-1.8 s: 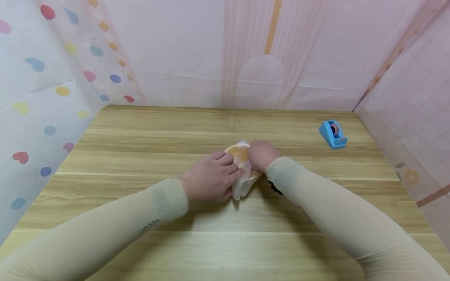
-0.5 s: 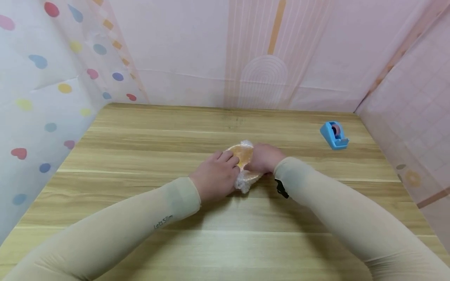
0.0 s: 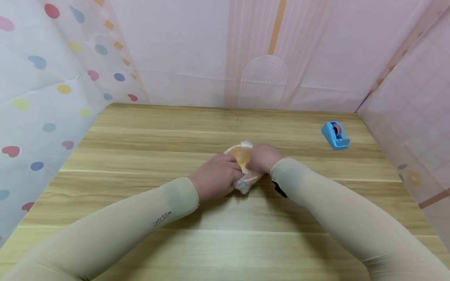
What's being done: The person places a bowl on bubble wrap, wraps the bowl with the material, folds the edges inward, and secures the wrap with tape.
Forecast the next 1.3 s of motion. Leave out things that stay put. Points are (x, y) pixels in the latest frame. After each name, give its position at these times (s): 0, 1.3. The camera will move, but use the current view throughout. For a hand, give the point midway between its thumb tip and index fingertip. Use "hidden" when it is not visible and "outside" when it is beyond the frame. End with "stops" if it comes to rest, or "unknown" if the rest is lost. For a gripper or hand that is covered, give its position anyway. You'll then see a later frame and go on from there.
right hand: (241, 165) (241, 155)

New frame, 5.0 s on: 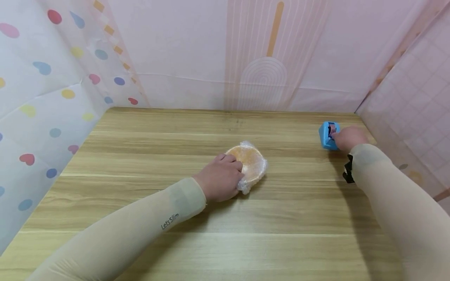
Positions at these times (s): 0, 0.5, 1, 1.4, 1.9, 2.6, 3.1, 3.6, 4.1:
blue tape dispenser: (329, 136) (326, 134) (327, 135) (326, 136) (326, 135) (323, 134) (318, 134) (315, 134) (314, 134)
right hand: (326, 140) (320, 136) (319, 137) (322, 130) (321, 131) (318, 134) (316, 134) (315, 137) (319, 138)

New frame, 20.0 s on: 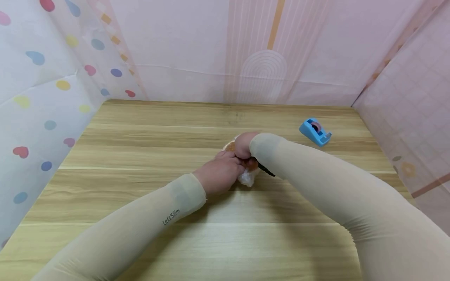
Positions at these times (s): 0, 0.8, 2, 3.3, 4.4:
left hand: (235, 171) (232, 172) (226, 176) (227, 174) unknown
right hand: (233, 158) (226, 155) (242, 159) (239, 156) unknown

